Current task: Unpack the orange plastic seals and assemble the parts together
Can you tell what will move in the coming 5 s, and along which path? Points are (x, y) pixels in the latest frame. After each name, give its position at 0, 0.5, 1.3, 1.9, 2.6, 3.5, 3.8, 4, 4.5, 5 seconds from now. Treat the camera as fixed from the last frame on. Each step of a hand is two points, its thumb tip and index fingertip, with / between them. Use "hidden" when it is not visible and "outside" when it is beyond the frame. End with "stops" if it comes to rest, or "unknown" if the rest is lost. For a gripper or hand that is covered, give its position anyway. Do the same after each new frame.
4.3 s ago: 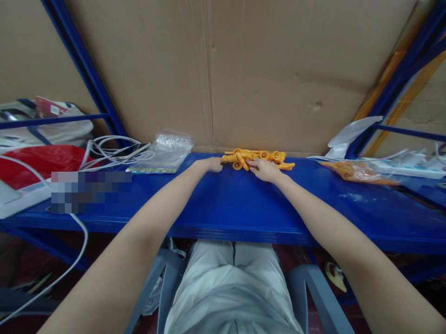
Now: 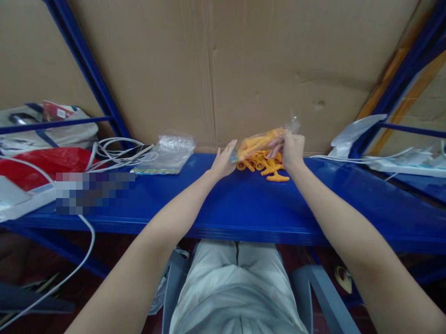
clear plastic parts bag with colourful header: (263, 143) (253, 148) (252, 147) (252, 150) (258, 143) (259, 131) (261, 137) (261, 130) (264, 118) (260, 106)
left hand: (235, 158)/(239, 140) (229, 158)/(234, 158) (236, 153)/(238, 148) (235, 155)/(239, 151) (244, 143)/(238, 148) (247, 123)/(247, 125) (250, 135)/(248, 135) (246, 125)/(246, 125) (250, 110)/(245, 107) (237, 97)/(235, 98)
right hand: (278, 128)/(272, 142) (272, 143)/(269, 146) (261, 142)/(259, 149) (261, 142)/(263, 151) (272, 126)/(272, 134) (273, 122)/(269, 124) (273, 128)/(269, 130) (277, 120)/(272, 123) (282, 99)/(279, 103) (287, 79)/(284, 85)

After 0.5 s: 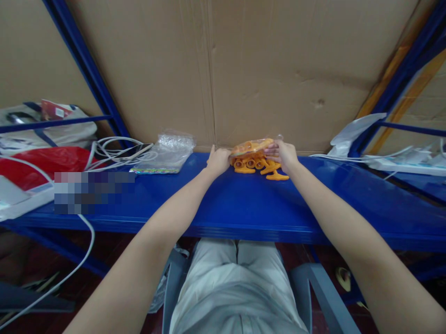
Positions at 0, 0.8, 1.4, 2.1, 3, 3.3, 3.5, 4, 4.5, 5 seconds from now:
clear plastic parts bag with colourful header: (252, 148) (251, 147) (251, 149) (258, 142) (259, 130) (260, 136) (261, 129) (263, 117) (260, 105) (253, 89)
left hand: (228, 157)/(233, 157) (235, 153)/(237, 147) (234, 154)/(239, 150) (243, 142)/(238, 148) (246, 122)/(246, 124) (249, 134)/(248, 134) (246, 124)/(245, 125) (249, 109)/(244, 106) (236, 96)/(235, 97) (226, 94)/(235, 124)
right hand: (271, 142)/(268, 145) (260, 141)/(259, 148) (261, 141)/(263, 150) (271, 125)/(271, 133) (273, 121)/(269, 123) (272, 127)/(269, 129) (277, 119)/(272, 122) (282, 98)/(279, 102) (286, 78)/(284, 84) (283, 45)/(277, 52)

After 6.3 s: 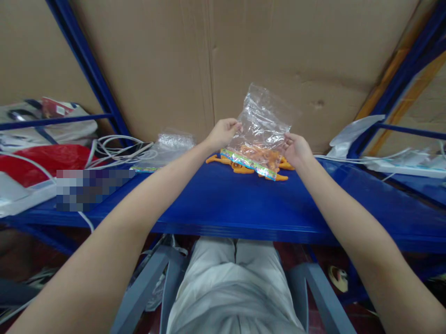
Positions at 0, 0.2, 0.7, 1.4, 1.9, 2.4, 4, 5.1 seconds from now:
clear plastic parts bag with colourful header: (261, 133) (260, 137) (264, 131) (265, 114) (261, 116) (282, 116) (172, 151) (161, 152)
left hand: (245, 121)/(240, 131) (241, 126)/(237, 135) (241, 124)/(234, 131) (242, 141)/(245, 146) (237, 145)/(238, 154) (237, 150)/(234, 120) (158, 161)/(154, 160) (183, 159)/(175, 156)
right hand: (279, 132)/(285, 133) (282, 125)/(284, 131) (287, 122)/(291, 129) (291, 121)/(292, 132) (290, 126)/(295, 140) (297, 136)/(299, 142) (264, 141)/(266, 151) (258, 146)/(262, 157)

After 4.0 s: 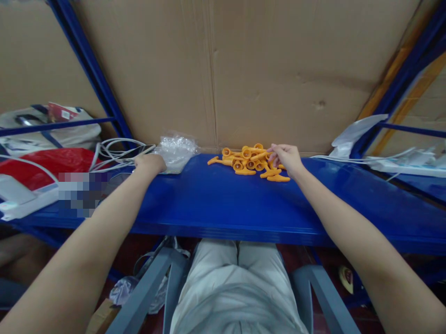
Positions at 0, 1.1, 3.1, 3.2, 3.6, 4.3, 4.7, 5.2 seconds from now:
clear plastic parts bag with colourful header: (174, 153) (164, 154) stops
left hand: (161, 163)/(156, 162) (185, 160)/(177, 157) (205, 164)/(202, 158) (223, 162)/(222, 155) (244, 170)/(245, 160) (223, 166)/(231, 158) (223, 166)/(227, 158) (225, 159)/(229, 154)
right hand: (266, 142)/(268, 152) (260, 147)/(263, 158) (258, 176)/(252, 174) (258, 177)/(252, 174) (257, 177)/(252, 173) (257, 176)/(252, 173) (258, 176)/(252, 173) (257, 170)/(253, 170)

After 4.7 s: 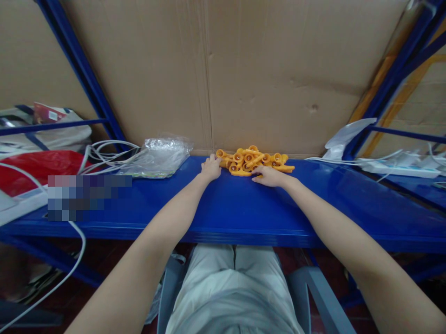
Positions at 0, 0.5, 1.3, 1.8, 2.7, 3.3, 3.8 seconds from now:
left hand: (219, 168)/(223, 161) (221, 162)/(225, 156) (235, 159)/(248, 152) (239, 157)/(242, 158) (239, 163)/(241, 163) (239, 163)/(241, 165) (242, 166)/(242, 169)
right hand: (254, 179)/(248, 175) (253, 172)/(249, 173) (251, 149)/(248, 149) (254, 146)/(251, 152) (251, 161)/(251, 154) (251, 164)/(248, 156) (251, 167)/(247, 161)

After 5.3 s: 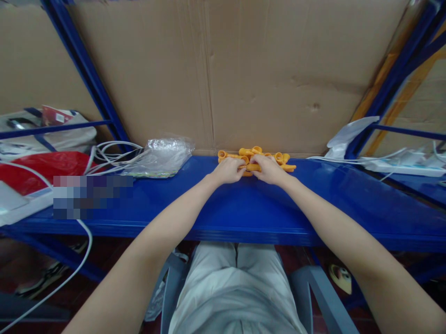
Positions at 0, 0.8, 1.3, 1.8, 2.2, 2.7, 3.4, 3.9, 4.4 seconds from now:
orange T-shaped plastic piece: hidden hidden (228, 159) (206, 157) (204, 158) (200, 157) stops
left hand: (243, 168)/(242, 172) (241, 167)/(240, 171) (223, 156)/(226, 158) (204, 163)/(210, 161) (204, 165)/(206, 161) (207, 165)/(204, 163) (200, 165)/(197, 161) stops

